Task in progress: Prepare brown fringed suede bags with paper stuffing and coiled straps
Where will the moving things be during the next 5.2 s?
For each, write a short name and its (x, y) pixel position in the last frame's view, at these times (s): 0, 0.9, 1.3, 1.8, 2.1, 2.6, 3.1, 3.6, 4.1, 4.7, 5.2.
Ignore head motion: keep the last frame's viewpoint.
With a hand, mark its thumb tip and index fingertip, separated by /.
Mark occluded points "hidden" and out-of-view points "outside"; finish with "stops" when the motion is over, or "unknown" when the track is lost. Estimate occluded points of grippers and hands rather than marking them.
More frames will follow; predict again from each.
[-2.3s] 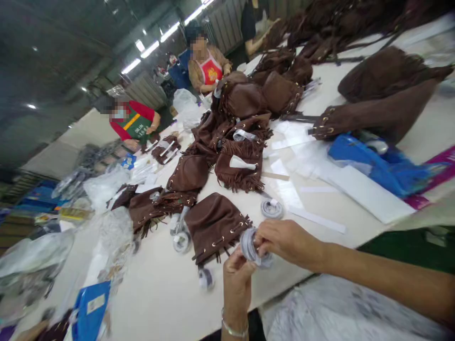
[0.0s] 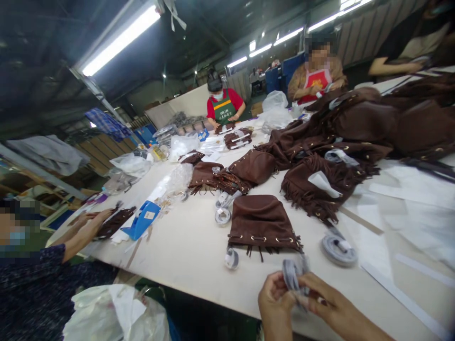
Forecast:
brown fringed suede bag: (262, 224) (258, 212) (266, 254) (274, 276) (277, 276) (276, 285) (273, 287) (266, 267) (269, 285) (269, 274) (269, 269)
large wrapped coiled strap: (295, 279) (278, 243) (316, 208) (274, 198) (276, 195) stops
small wrapped coiled strap: (231, 259) (227, 289) (223, 316) (235, 212) (235, 212) (235, 212) (235, 212) (235, 212) (235, 212) (241, 215) (249, 217)
left hand: (297, 293)/(289, 274) (242, 242)/(240, 227) (238, 251)/(238, 252) (221, 220)/(223, 222) (276, 247)/(272, 235) (254, 270)/(271, 271) (282, 271)/(277, 251) (293, 294)/(306, 294) (253, 251)/(250, 248) (238, 241)/(237, 245) (243, 240)/(244, 231)
right hand: (298, 294)/(290, 285) (288, 251)/(274, 227) (327, 223)/(312, 216) (289, 213)/(282, 207) (297, 244)/(281, 232) (290, 242)/(279, 239) (289, 240)/(281, 231) (278, 235)/(277, 238) (262, 242)/(267, 246) (265, 238)/(274, 243) (259, 238)/(262, 246)

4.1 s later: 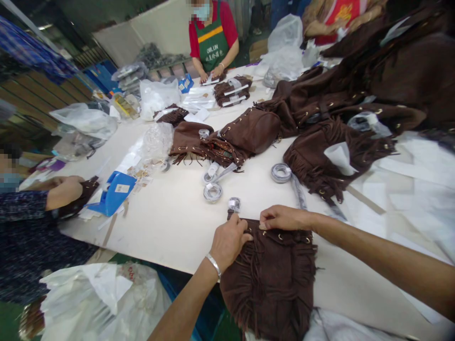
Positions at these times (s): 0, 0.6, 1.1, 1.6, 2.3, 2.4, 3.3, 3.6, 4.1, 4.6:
brown fringed suede bag: (270, 278) (273, 269) (275, 270) (275, 270) (273, 269) (274, 270) (272, 263) (271, 268) (269, 263) (268, 265)
small wrapped coiled strap: (234, 205) (242, 201) (253, 205) (240, 207) (240, 218) (239, 214) (230, 213) (234, 213) (226, 213) (224, 205)
left hand: (250, 236)/(247, 232) (234, 227)/(233, 231) (241, 227)/(241, 214) (246, 240)/(241, 223) (246, 248)/(241, 235) (245, 246)/(240, 236) (241, 243)/(237, 226) (244, 243)/(241, 231) (239, 245)/(234, 237) (232, 236)/(229, 230)
right hand: (262, 228)/(267, 230) (268, 225)/(276, 229) (263, 231)/(265, 237) (254, 233)/(245, 234) (254, 234)/(252, 235) (253, 232)/(251, 234) (261, 220)/(257, 220) (257, 228)/(252, 226) (260, 221)/(260, 221) (273, 232)/(271, 235)

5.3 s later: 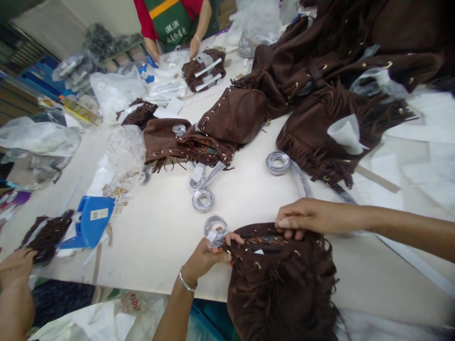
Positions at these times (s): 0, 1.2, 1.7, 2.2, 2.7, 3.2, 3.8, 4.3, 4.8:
brown fringed suede bag: (282, 284) (282, 289) (292, 293) (303, 295) (285, 285) (280, 288) (277, 292) (274, 288) (274, 288)
small wrapped coiled strap: (215, 230) (220, 212) (199, 238) stops
left hand: (234, 258)/(230, 248) (228, 238)/(226, 225) (266, 243)/(259, 239) (276, 274)/(287, 270) (233, 263)/(234, 241) (232, 259)/(237, 249) (232, 263)/(231, 264) (229, 263)/(232, 267) (223, 265)/(227, 265)
right hand: (286, 237)/(286, 241) (302, 244)/(295, 240) (308, 245)/(308, 242) (321, 268)/(322, 272) (255, 242)/(236, 243) (248, 252)/(234, 254) (237, 248)/(235, 247) (244, 235)/(239, 232) (247, 236)/(245, 235)

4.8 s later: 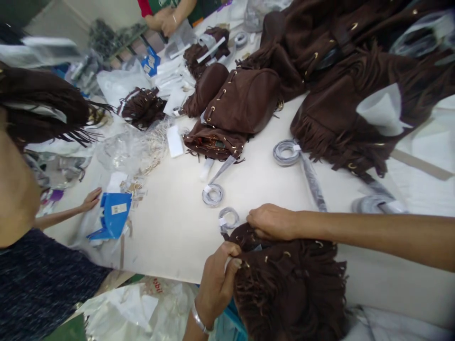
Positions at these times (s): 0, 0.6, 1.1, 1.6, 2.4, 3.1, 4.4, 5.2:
brown fringed suede bag: (290, 284) (285, 282) (294, 282) (291, 277) (299, 295) (298, 289) (291, 294) (293, 282)
small wrapped coiled strap: (228, 219) (228, 219) (228, 219) (228, 219) (228, 219) (228, 219) hidden (224, 291)
left hand: (236, 260)/(239, 260) (235, 251)/(236, 246) (263, 255)/(254, 248) (270, 249)/(265, 242) (267, 249)/(272, 243) (264, 258)/(269, 258) (246, 266)/(254, 269) (244, 252)/(234, 258)
right hand: (259, 230)/(257, 229) (275, 230)/(271, 224) (326, 263)/(320, 258) (319, 248)/(308, 240) (319, 243)/(305, 239) (267, 248)/(266, 250) (241, 248)/(239, 247) (320, 252)/(334, 243)

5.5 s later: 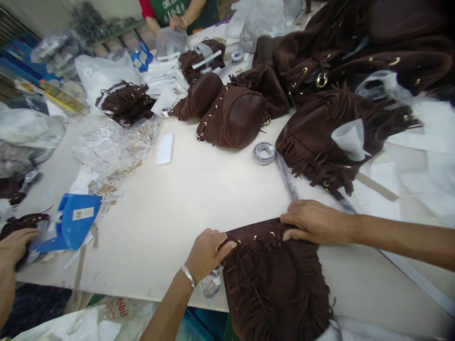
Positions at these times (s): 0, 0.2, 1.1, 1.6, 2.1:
brown fringed suede bag: (276, 279) (274, 285) (281, 303) (279, 297) (277, 298)
left hand: (232, 244)/(224, 251) (229, 242)/(227, 229) (267, 273)/(250, 244) (268, 244)/(268, 241) (261, 248)/(263, 246)
right hand: (286, 237)/(291, 230) (287, 235)/(276, 218) (286, 275)/(280, 243) (287, 258)/(278, 234) (285, 252)/(277, 231)

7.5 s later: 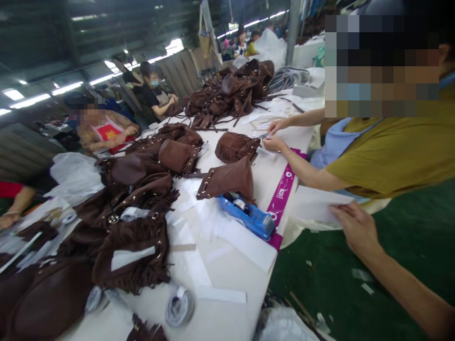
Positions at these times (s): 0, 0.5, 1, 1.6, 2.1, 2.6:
white paper sheet: (318, 207) outside outside outside outside outside
right hand: (331, 208)/(331, 203) outside outside outside outside outside

